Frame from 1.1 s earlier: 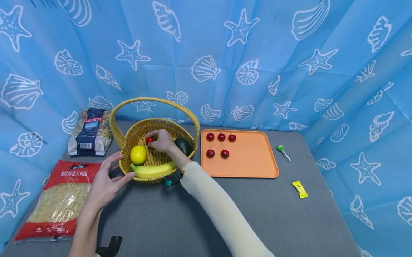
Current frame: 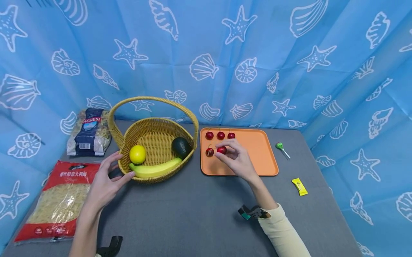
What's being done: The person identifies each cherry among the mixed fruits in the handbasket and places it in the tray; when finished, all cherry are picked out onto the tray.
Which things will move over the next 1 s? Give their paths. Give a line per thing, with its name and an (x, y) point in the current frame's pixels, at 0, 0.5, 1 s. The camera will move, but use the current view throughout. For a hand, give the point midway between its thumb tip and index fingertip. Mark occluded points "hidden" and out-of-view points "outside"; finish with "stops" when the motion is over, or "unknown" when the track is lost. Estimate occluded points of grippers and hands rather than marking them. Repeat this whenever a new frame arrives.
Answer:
red cherry: (221, 150) (234, 151) (234, 151)
right hand: (220, 151) (236, 151) (236, 150)

